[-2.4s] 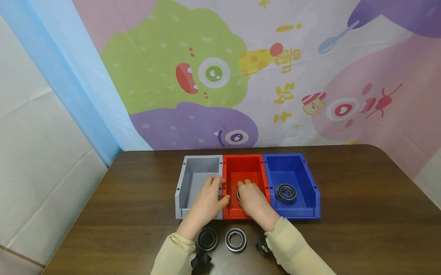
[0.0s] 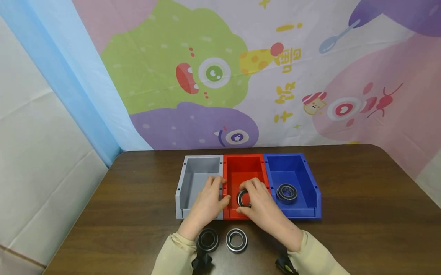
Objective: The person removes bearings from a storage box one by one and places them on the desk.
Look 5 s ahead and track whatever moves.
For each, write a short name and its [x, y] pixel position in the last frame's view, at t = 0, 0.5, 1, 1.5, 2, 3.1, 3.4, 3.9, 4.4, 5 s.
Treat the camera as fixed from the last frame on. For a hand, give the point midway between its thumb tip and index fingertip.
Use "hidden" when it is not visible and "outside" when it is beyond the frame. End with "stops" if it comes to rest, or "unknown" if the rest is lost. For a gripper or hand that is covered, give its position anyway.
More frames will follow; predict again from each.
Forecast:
black and silver ball bearing: [245, 199] [249, 211] [253, 227] [253, 238] [254, 239] stops
left hand: [226, 186] [225, 186] [225, 186] [225, 186] [225, 186] [225, 185] [231, 181] [264, 186] [271, 190] [271, 190]
right hand: [235, 197] [239, 209] [244, 226] [245, 237] [247, 237] [254, 219] [276, 194] [278, 189] [275, 191] [275, 191]

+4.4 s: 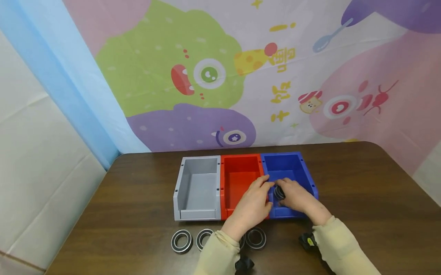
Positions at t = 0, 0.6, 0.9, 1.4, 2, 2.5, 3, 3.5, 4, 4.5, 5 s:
black and silver ball bearing: [280, 192] [280, 192] [280, 192] [281, 191] [283, 192] [287, 195] [287, 208] [284, 224] [282, 236] stops
right hand: [273, 191] [273, 190] [273, 190] [273, 190] [273, 189] [274, 193] [272, 206] [270, 222] [270, 233] [270, 234] [270, 237]

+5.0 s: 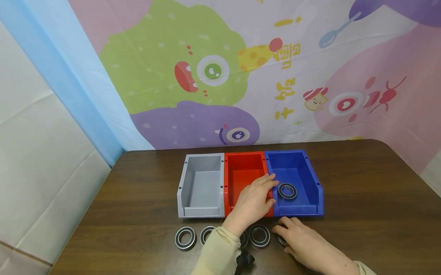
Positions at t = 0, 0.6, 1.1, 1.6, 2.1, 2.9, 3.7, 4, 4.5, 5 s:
right hand: [274, 235] [274, 236] [277, 237] [275, 236] [282, 210] [276, 187] [276, 189] [276, 188] [280, 188] [285, 192]

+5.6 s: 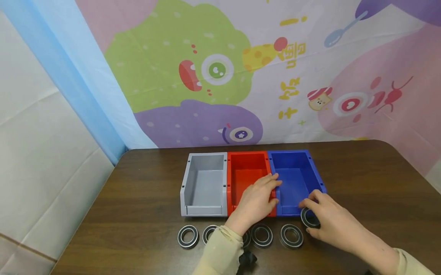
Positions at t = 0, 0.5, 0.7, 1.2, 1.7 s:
black and silver ball bearing: [311, 217] [314, 231] [315, 235] stops
right hand: [297, 215] [299, 229] [300, 233] stops

